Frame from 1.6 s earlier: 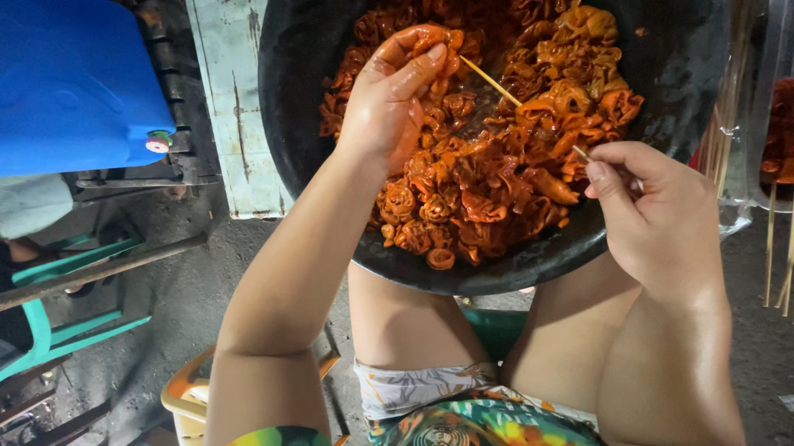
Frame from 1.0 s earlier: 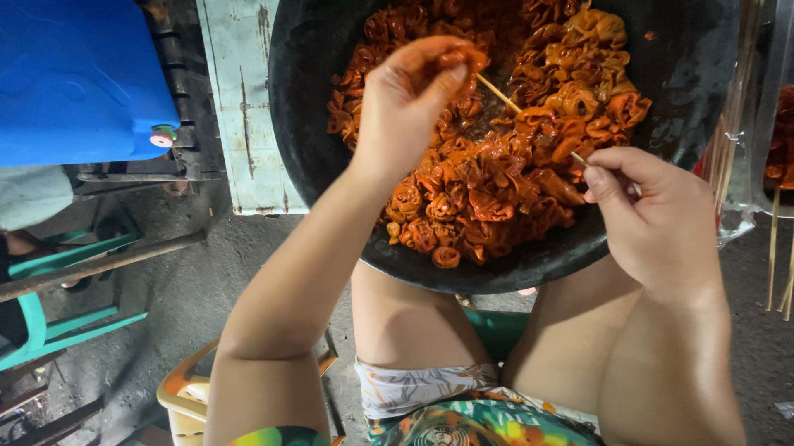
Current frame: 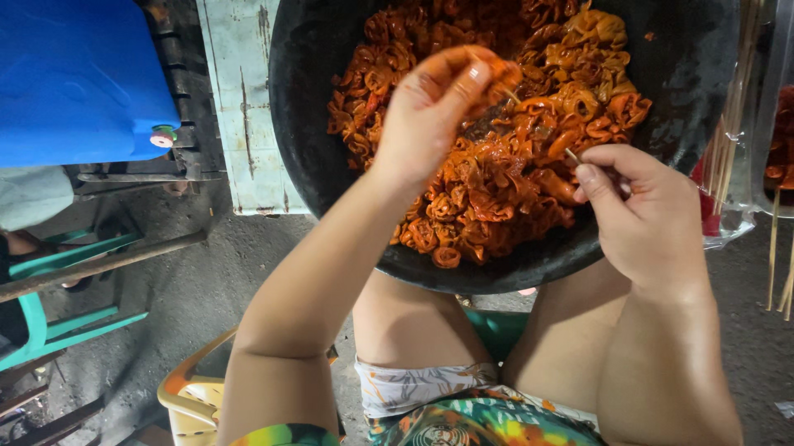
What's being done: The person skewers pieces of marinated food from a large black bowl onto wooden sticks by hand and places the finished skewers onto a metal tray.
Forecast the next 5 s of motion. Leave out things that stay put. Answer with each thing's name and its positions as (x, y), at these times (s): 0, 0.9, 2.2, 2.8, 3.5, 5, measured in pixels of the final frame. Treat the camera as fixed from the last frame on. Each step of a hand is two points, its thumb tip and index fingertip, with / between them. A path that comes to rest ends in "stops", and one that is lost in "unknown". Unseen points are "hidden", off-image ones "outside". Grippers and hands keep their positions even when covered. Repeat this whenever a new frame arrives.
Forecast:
wooden skewer: (536, 119) (560, 85) (570, 84) (538, 108) stops
orange marinated food piece: (499, 78) (546, 54) (555, 63) (520, 83) (517, 90) hidden
orange marinated food piece: hidden hidden (474, 57) (448, 39) (460, 54) (504, 63)
left hand: (479, 74)/(490, 63) (469, 107)/(477, 96) (482, 74)/(484, 35) (430, 36)/(435, 18) (460, 54)/(456, 22) (515, 86)/(512, 41)
right hand: (582, 170)/(577, 160) (597, 152)/(591, 150) (624, 158)/(619, 151) (599, 166)/(594, 150) (596, 167)/(590, 149) (591, 167)/(586, 152)

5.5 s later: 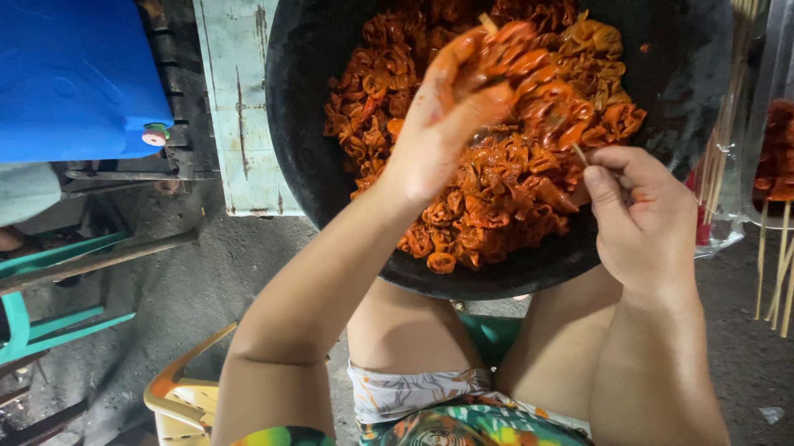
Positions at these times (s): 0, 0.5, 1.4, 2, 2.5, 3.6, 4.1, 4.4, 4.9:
wooden skewer: (543, 99) (564, 83) (576, 79) (578, 77) (576, 80) (530, 102) stops
orange marinated food piece: (511, 52) (534, 30) (543, 27) (545, 24) (542, 28) (496, 72) (504, 68) stops
orange marinated food piece: hidden hidden hidden hidden hidden (462, 53) (475, 49) (486, 53) (483, 42)
left hand: (494, 98)/(492, 47) (445, 109)/(450, 110) (453, 100)/(455, 78) (475, 108)/(486, 92) (479, 87)/(490, 73) (443, 57)/(449, 31) (456, 49)/(468, 35) (471, 55)/(482, 38) (514, 79)/(514, 57)
right hand: (590, 170)/(589, 161) (610, 157)/(607, 157) (619, 159)/(615, 153) (622, 157)/(618, 152) (624, 157)/(618, 153) (595, 172)/(591, 156) (591, 172)/(587, 155) (592, 172)/(589, 157) (585, 173)/(580, 167)

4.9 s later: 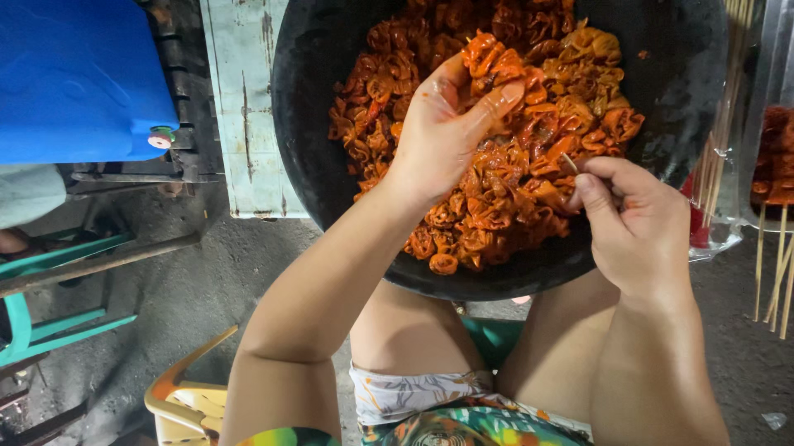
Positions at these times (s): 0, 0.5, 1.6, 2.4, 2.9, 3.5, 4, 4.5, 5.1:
wooden skewer: (528, 111) (511, 125) outside outside hidden hidden hidden hidden hidden
wooden skewer: hidden hidden hidden hidden hidden outside (649, 64) (576, 97) (517, 156)
orange marinated food piece: (509, 78) (482, 84) hidden hidden hidden hidden hidden hidden hidden
orange marinated food piece: (485, 55) (461, 65) outside hidden hidden hidden hidden hidden hidden
left hand: (515, 89)/(515, 69) (399, 195)/(389, 158) (403, 210)/(401, 191) (406, 212)/(398, 198) (402, 211)/(397, 197) (415, 217)/(405, 198) (450, 133)/(463, 120) (452, 118)/(451, 108) (416, 108)/(421, 89)
right hand: (582, 181)/(577, 174) (572, 182)/(575, 166) outside outside outside outside (638, 196)/(603, 193) (620, 194)/(606, 168) (582, 205)/(579, 183)

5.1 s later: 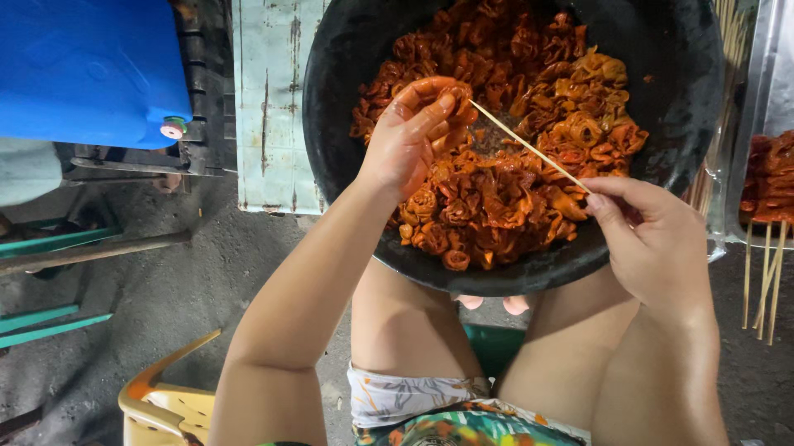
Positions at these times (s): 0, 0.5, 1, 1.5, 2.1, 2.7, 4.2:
wooden skewer: (536, 151) (534, 156) (534, 156) (523, 154) (557, 123) (584, 114) (525, 143)
orange marinated food piece: (457, 104) (461, 101) (466, 103) (473, 108) (563, 128) (590, 121) (530, 147)
orange marinated food piece: hidden hidden hidden hidden hidden (501, 99) (468, 87)
left hand: (445, 98)/(449, 81) (444, 95)/(449, 86) (453, 102)/(457, 93) (461, 109)/(469, 101) (452, 123)/(453, 109) (508, 92)/(509, 80) (470, 91)/(461, 65)
right hand: (594, 199)/(592, 180) (590, 199)/(588, 182) (592, 197)/(587, 180) (573, 196)/(569, 181) (596, 177)/(596, 164) (621, 174)/(619, 164) (577, 188)/(574, 169)

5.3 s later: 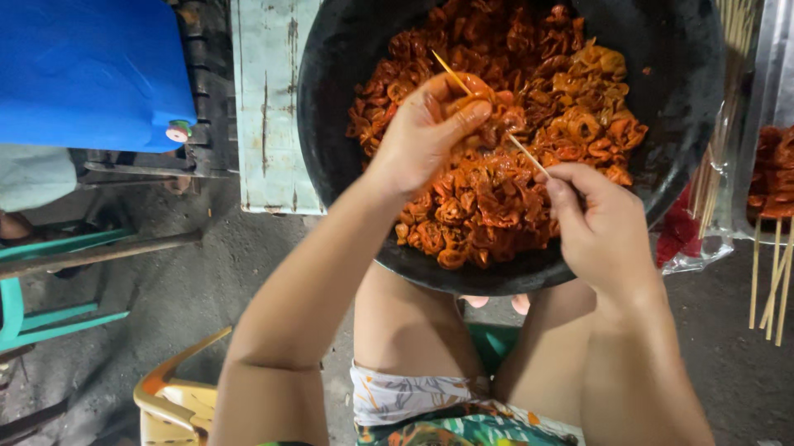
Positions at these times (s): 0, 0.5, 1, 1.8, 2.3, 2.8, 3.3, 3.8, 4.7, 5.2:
wooden skewer: (499, 120) (570, 103) (590, 99) (570, 108) (562, 104) (527, 136) (514, 145) (510, 146) (506, 132) (514, 118)
orange marinated food piece: (504, 124) (582, 119) (602, 116) (582, 125) (576, 126) hidden hidden hidden hidden hidden
orange marinated food piece: (478, 102) (566, 92) (584, 90) (565, 104) (560, 102) (523, 133) (511, 145) (510, 147) hidden hidden
orange marinated food piece: hidden hidden hidden hidden (462, 81) (444, 88) (429, 82) (449, 98) (488, 118) (506, 106)
left hand: (483, 105)/(486, 89) (464, 104)/(460, 90) (479, 108)/(491, 85) (481, 143)/(489, 121) (471, 103)/(471, 93) (432, 87)/(436, 71) (416, 86)/(419, 68) (438, 94)/(443, 73) (479, 129)/(478, 88) (514, 111)/(515, 86)
right hand: (552, 185)/(545, 178) (597, 168)/(588, 166) (620, 167)/(610, 164) (608, 178)/(597, 171) (604, 174)/(596, 169) (585, 191)/(580, 171) (577, 197)/(575, 175) (577, 200)/(570, 181) (562, 192)/(558, 171) (570, 178)/(567, 161)

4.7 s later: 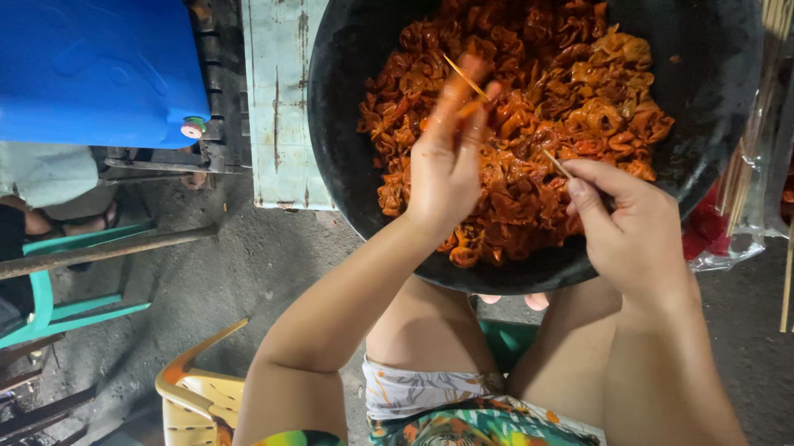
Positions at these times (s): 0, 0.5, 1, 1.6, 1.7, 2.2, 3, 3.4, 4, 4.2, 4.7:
wooden skewer: (512, 121) (521, 106) (589, 85) (555, 126) (543, 132) (520, 141) (519, 139) (521, 134) (516, 130) (515, 127) (504, 121)
orange marinated food piece: (494, 108) (512, 94) (579, 71) (538, 111) (528, 114) (509, 134) (507, 129) (509, 126) hidden hidden hidden
orange marinated food piece: hidden hidden hidden (459, 95) (453, 96) (441, 87) (457, 93) (463, 86) (484, 102) (486, 92) (476, 89)
left hand: (484, 119)/(483, 76) (521, 99)/(522, 73) (487, 122)/(496, 117) (440, 97)/(453, 77) (437, 95)/(448, 77) (433, 87)/(441, 58) (447, 93)/(445, 78) (447, 91)/(446, 71) (468, 86)/(486, 83) (491, 116)/(491, 89) (512, 131)/(504, 94)
right hand: (571, 183)/(568, 161) (580, 169)/(577, 151) (641, 165)/(640, 145) (625, 182)/(622, 163) (615, 185)/(609, 164) (600, 192)/(592, 172) (591, 192)/(584, 172) (595, 189)/(593, 168) (582, 188)/(578, 168) (581, 189)/(575, 169) (574, 188)/(566, 172)

